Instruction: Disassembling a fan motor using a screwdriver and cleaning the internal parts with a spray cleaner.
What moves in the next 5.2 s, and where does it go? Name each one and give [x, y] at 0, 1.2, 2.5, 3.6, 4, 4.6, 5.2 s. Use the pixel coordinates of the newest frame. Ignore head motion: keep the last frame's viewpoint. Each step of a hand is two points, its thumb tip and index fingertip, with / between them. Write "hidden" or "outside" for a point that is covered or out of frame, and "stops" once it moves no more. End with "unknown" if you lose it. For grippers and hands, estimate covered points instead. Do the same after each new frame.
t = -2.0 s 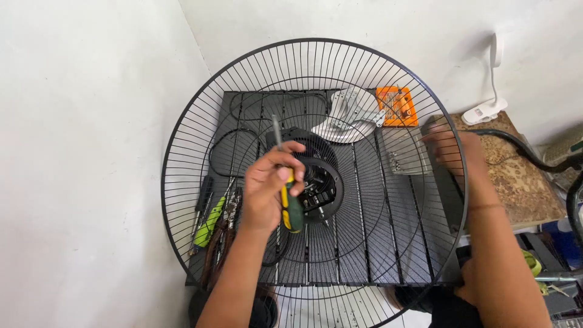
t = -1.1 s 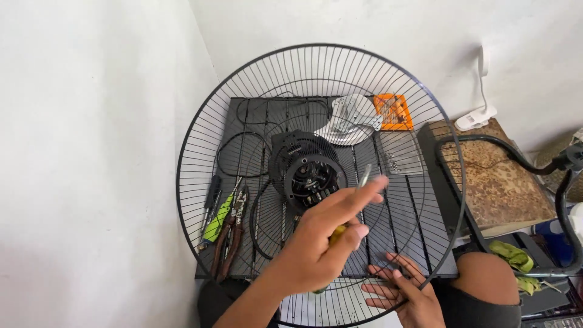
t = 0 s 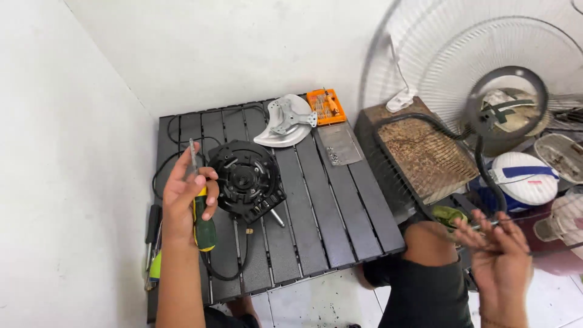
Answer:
round black wire fan grille: [506, 105] [478, 128] [470, 141] [435, 139] stops
yellow and dark green screwdriver: [202, 208] [209, 204] [211, 205] [304, 197] [318, 178] [314, 164] [336, 158]
round black fan motor: [244, 180] [244, 180] [244, 180] [244, 180] [248, 178] [261, 187] [288, 186]
black power cord with plug: [157, 187] [157, 187] [157, 187] [157, 187] [157, 187] [157, 187] [206, 202]
left hand: [202, 178]/[196, 146] [212, 177]/[207, 149] [218, 175]/[211, 149] [255, 174]/[264, 164] [220, 167]/[225, 164] [238, 179]/[238, 183] [233, 217]/[219, 231]
right hand: [492, 229]/[495, 216] [475, 203]/[481, 198] [468, 194]/[464, 197] [302, 220]/[298, 214] [303, 205]/[311, 202] [295, 196]/[306, 187] [318, 188]/[328, 178]

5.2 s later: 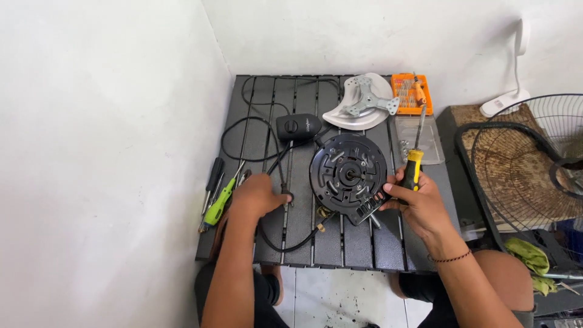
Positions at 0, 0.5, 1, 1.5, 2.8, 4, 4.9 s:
yellow and dark green screwdriver: [414, 159] [414, 162] [413, 164] [412, 164] [408, 169] [399, 173] [404, 173]
round black fan motor: [349, 175] [348, 177] [347, 178] [345, 178] [338, 184] [339, 185] [343, 195]
black fan switch box: [298, 127] [298, 127] [298, 127] [294, 106] [287, 86] stops
black power cord with plug: [268, 171] [273, 153] [262, 161] [252, 154] stops
small black plastic tube: [319, 142] [319, 142] [319, 142] [319, 142] [319, 142] [308, 152] [279, 148]
left hand: [287, 192]/[271, 201] [289, 158]/[276, 154] [262, 193]/[255, 193] [236, 149]/[238, 159] [298, 109]/[291, 95] [312, 156]/[311, 149] [284, 155]/[286, 150]
right hand: [384, 186]/[397, 179] [383, 188]/[396, 181] [382, 189]/[395, 183] [381, 189]/[394, 183] [378, 192]/[390, 187] [380, 186]/[381, 189] [381, 190]/[385, 192]

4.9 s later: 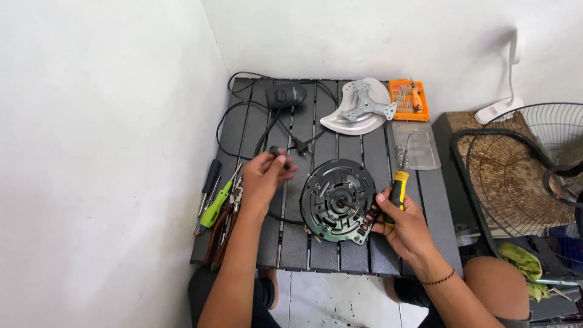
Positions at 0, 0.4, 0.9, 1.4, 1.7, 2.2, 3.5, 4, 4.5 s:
yellow and dark green screwdriver: [401, 179] [403, 180] [422, 175] [424, 172] [424, 172] [435, 162] [390, 218] stops
small black plastic tube: [277, 153] [294, 160] [277, 150] [292, 122] stops
left hand: [282, 160]/[284, 156] [299, 164]/[300, 150] [283, 162]/[279, 155] [285, 128]/[286, 120] [295, 121]/[294, 129] [319, 183]/[321, 174] [322, 204]/[336, 181] [323, 205]/[335, 186] [324, 204]/[336, 179]
right hand: [378, 196]/[381, 198] [382, 195]/[384, 198] [398, 186]/[398, 189] [400, 185]/[400, 188] [398, 185]/[399, 188] [433, 182]/[431, 167] [397, 228]/[399, 219] [401, 230]/[402, 219] [397, 229]/[399, 213]

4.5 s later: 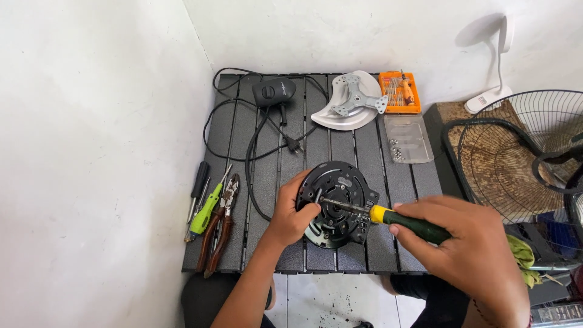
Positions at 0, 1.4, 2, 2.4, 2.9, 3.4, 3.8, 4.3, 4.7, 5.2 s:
yellow and dark green screwdriver: [387, 216] [383, 220] [385, 205] [384, 204] [380, 213] [380, 212] [379, 212] [379, 210] [380, 207] [385, 204]
left hand: [319, 203]/[332, 176] [321, 199]/[332, 177] [321, 197]/[332, 178] [322, 196]/[333, 179] [322, 197]/[334, 183] [322, 197]/[335, 182] [322, 199]/[334, 186] stops
right hand: [397, 227]/[398, 211] [408, 235]/[415, 216] [404, 209]/[427, 199] [414, 217]/[429, 191] [382, 223]/[414, 214] [400, 234]/[416, 212] [405, 234]/[412, 204] [395, 230]/[413, 200] [408, 228]/[419, 195] [417, 213]/[419, 190]

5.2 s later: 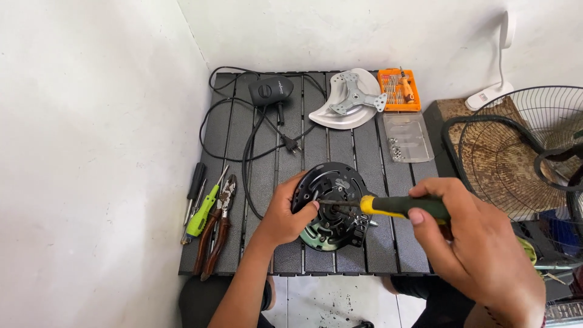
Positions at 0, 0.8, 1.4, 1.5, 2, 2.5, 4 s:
left hand: [319, 201]/[329, 190] [319, 200]/[330, 184] stops
right hand: [416, 215]/[417, 192] [397, 232]/[417, 197] [408, 223]/[410, 197] [404, 229]/[407, 198] [410, 216]/[406, 189] [403, 224]/[410, 191] [404, 219]/[423, 186]

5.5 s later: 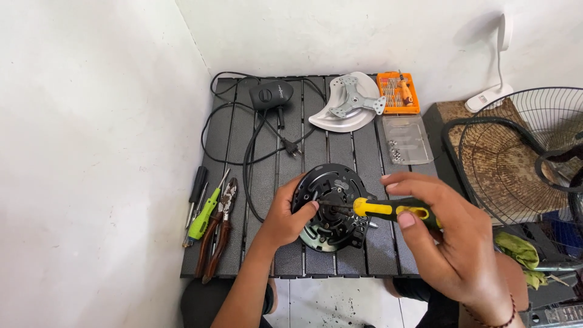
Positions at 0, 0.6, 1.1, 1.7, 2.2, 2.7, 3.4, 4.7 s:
yellow and dark green screwdriver: [376, 209] [376, 211] [378, 208] [383, 203] [382, 196] [381, 202] [377, 206] [377, 205]
right hand: [403, 211]/[396, 191] [397, 209]/[389, 201] [397, 211]/[400, 176] [400, 199]/[422, 170] [402, 198]/[405, 181] [405, 201]/[409, 170] [393, 220]/[398, 186] [407, 209]/[408, 183]

